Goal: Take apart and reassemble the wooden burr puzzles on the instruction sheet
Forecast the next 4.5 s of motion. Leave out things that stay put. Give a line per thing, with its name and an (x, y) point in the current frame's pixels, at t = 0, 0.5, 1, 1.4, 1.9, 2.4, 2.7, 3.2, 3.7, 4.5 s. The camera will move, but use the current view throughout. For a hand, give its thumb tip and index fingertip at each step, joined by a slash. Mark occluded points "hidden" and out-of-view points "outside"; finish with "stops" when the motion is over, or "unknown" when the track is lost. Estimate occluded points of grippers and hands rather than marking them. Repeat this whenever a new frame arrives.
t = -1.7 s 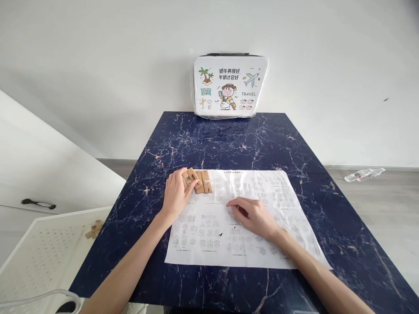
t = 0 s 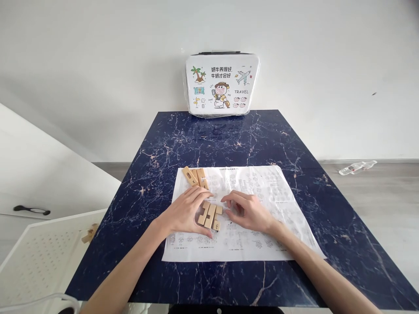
notched wooden puzzle block: (210, 215) (208, 213) (195, 187) (195, 185) (199, 196) (206, 208) (211, 199) (203, 193) (210, 189) (218, 196)
notched wooden puzzle block: (217, 219) (217, 224) (218, 217) (219, 207) (225, 197) (211, 225) (223, 208) (224, 198) (223, 192) (219, 202)
notched wooden puzzle block: (203, 213) (215, 222) stops
left hand: (217, 237)/(218, 199) (210, 231)/(212, 201) (185, 177)/(207, 194) (187, 173)/(206, 190) (200, 184)/(205, 197) (210, 192)/(214, 210) (214, 203)/(223, 201) (204, 187)/(213, 192) (211, 195)/(220, 188) (220, 212)/(222, 188)
right hand: (227, 210)/(222, 204) (220, 223)/(216, 213) (224, 221)/(227, 216) (225, 211)/(228, 208) (232, 200)/(225, 199) (221, 228)/(210, 221) (231, 212)/(220, 209) (232, 199)/(224, 202) (232, 194)/(224, 198) (226, 202)/(226, 202)

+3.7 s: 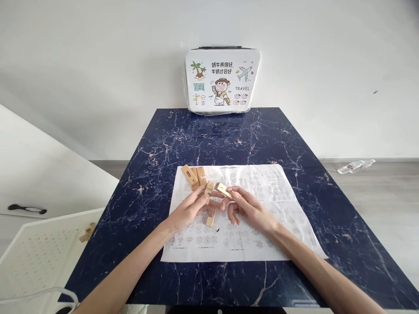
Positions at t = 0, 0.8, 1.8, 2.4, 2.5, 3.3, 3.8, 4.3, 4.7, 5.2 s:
notched wooden puzzle block: (210, 188) (219, 195) (219, 203) (218, 201) (216, 199) (214, 196) (209, 191) (205, 187) (208, 189) (213, 193)
notched wooden puzzle block: (224, 191) (219, 202) (219, 198) (219, 196) (217, 194) (213, 191) (208, 186) (203, 182) (207, 184) (211, 188)
notched wooden puzzle block: (211, 217) (211, 217) (211, 217) (211, 217) (211, 217) (211, 217) (216, 212) (221, 203) (221, 201) (222, 194)
left hand: (212, 195)/(221, 187) (221, 211)/(223, 187) (219, 201)/(220, 192) (224, 215)/(218, 190) (222, 212)/(216, 188) (220, 211)/(212, 185) (217, 203)/(207, 179) (213, 197)/(204, 178) (217, 199)/(207, 179) (222, 206)/(211, 181)
right hand: (233, 194)/(225, 198) (227, 202)/(226, 202) (227, 200)/(226, 197) (231, 197)/(228, 195) (232, 197)/(228, 192) (219, 212)/(221, 201) (219, 217)/(214, 211) (224, 206)/(219, 201) (229, 198)/(224, 193) (229, 199)/(225, 192)

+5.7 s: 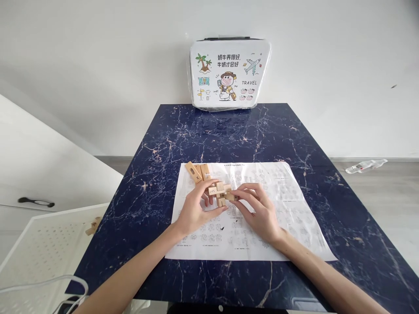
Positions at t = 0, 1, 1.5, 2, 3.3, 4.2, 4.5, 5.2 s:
notched wooden puzzle block: (221, 194) (223, 200) (224, 199) (226, 203) (266, 164) (266, 174) (279, 174) (279, 174)
notched wooden puzzle block: (219, 189) (223, 195) (221, 193) (224, 199) (266, 164) (269, 175) (281, 175) (281, 175)
notched wooden puzzle block: (229, 196) (229, 204) (227, 199) (225, 203) (264, 166) (267, 176) (281, 177) (281, 177)
left hand: (229, 208)/(220, 182) (229, 214)/(225, 188) (230, 214)/(224, 186) (231, 220)/(227, 189) (216, 195)/(216, 183) (210, 191)/(205, 172) stops
right hand: (237, 200)/(229, 192) (233, 206)/(224, 201) (235, 204)/(230, 192) (234, 201)/(232, 202) (276, 166)/(274, 174) (247, 187)/(244, 186) (250, 181)/(248, 179) (249, 185)/(247, 187)

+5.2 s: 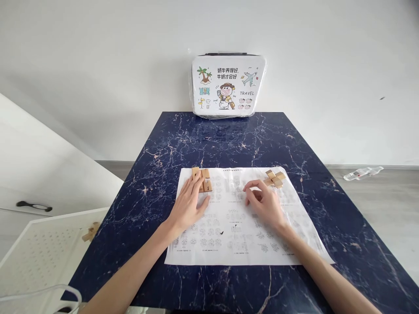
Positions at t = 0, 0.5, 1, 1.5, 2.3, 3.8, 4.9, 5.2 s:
flat wooden slat with oval slot: (196, 175) (208, 180) (211, 187) (212, 185) (212, 184) (218, 187) stops
flat notched wooden slat: (207, 181) (217, 184) (221, 188) (224, 195) (228, 198) (227, 202) (226, 198) (226, 197)
flat notched wooden slat: (201, 181) (212, 186) stops
left hand: (209, 197)/(207, 176) (214, 203)/(217, 182) (214, 200)/(216, 182) (210, 195)/(213, 183) (208, 191)/(210, 184) (213, 194)/(212, 194) (211, 197)/(208, 197) (211, 197)/(207, 198)
right hand: (248, 190)/(246, 192) (237, 201)/(238, 203) (234, 202)/(232, 202) (226, 208)/(223, 199) (226, 211)/(226, 187) (229, 202)/(225, 206) (229, 204)/(224, 204) (228, 205)/(226, 210)

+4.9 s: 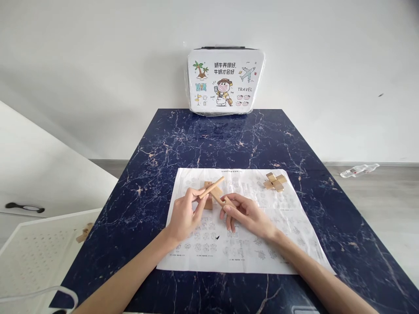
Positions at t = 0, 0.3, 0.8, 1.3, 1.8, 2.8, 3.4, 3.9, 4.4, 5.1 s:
flat wooden slat with oval slot: (211, 188) (212, 187) (218, 194) (219, 194) (219, 194) (220, 195) (219, 195) (218, 195) (219, 197) (196, 186)
flat notched wooden slat: (222, 200) (222, 199) (220, 196) (220, 197) (221, 197) (222, 196) (221, 197) (221, 197) (221, 197) (199, 191)
left hand: (207, 198)/(204, 198) (207, 199)/(203, 199) (211, 203)/(208, 204) (212, 204)/(208, 204) (212, 205)/(209, 206) (213, 205)/(210, 205) (212, 205)/(209, 206) (211, 204)/(209, 206) (209, 196)/(209, 182) (189, 177)/(202, 179)
right hand: (225, 206)/(220, 205) (225, 207)/(223, 211) (225, 207)/(221, 210) (225, 207)/(216, 201) (225, 206)/(216, 201) (225, 207)/(216, 202) (224, 208)/(217, 206) (223, 209)/(216, 206) (223, 211)/(217, 208) (214, 225)/(203, 205)

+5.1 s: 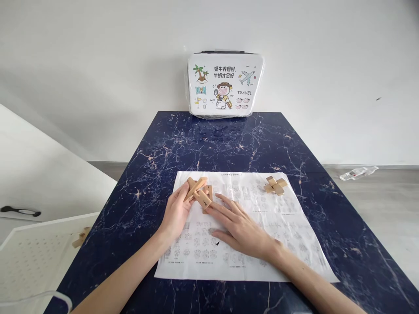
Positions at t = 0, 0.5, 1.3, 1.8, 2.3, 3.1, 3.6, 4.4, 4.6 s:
flat wooden slat with oval slot: (196, 189) (200, 195) (211, 198) (217, 204) (221, 215) (222, 215) (224, 213) (236, 194) (246, 185)
flat notched wooden slat: (200, 194) (201, 201) (209, 203) (212, 210) (211, 210) (215, 212) (219, 210) (238, 195) (247, 186)
flat notched wooden slat: (208, 196) (216, 214) (227, 202) (228, 204) (218, 216) (218, 216) (219, 218) (238, 193) (248, 184)
left hand: (189, 181)/(202, 183) (193, 185)/(204, 191) (203, 191)/(211, 195) (208, 200)/(216, 198) (215, 211)/(220, 211) (218, 206)/(219, 211) (216, 202)/(217, 207) (203, 189)/(209, 195) (204, 191)/(208, 197)
right hand: (214, 230)/(204, 209) (216, 227)/(208, 200) (226, 216)/(228, 189) (226, 223)/(227, 190) (213, 244)/(218, 197) (209, 239)/(218, 201) (212, 235)/(218, 198) (232, 204)/(241, 177) (243, 192)/(252, 170)

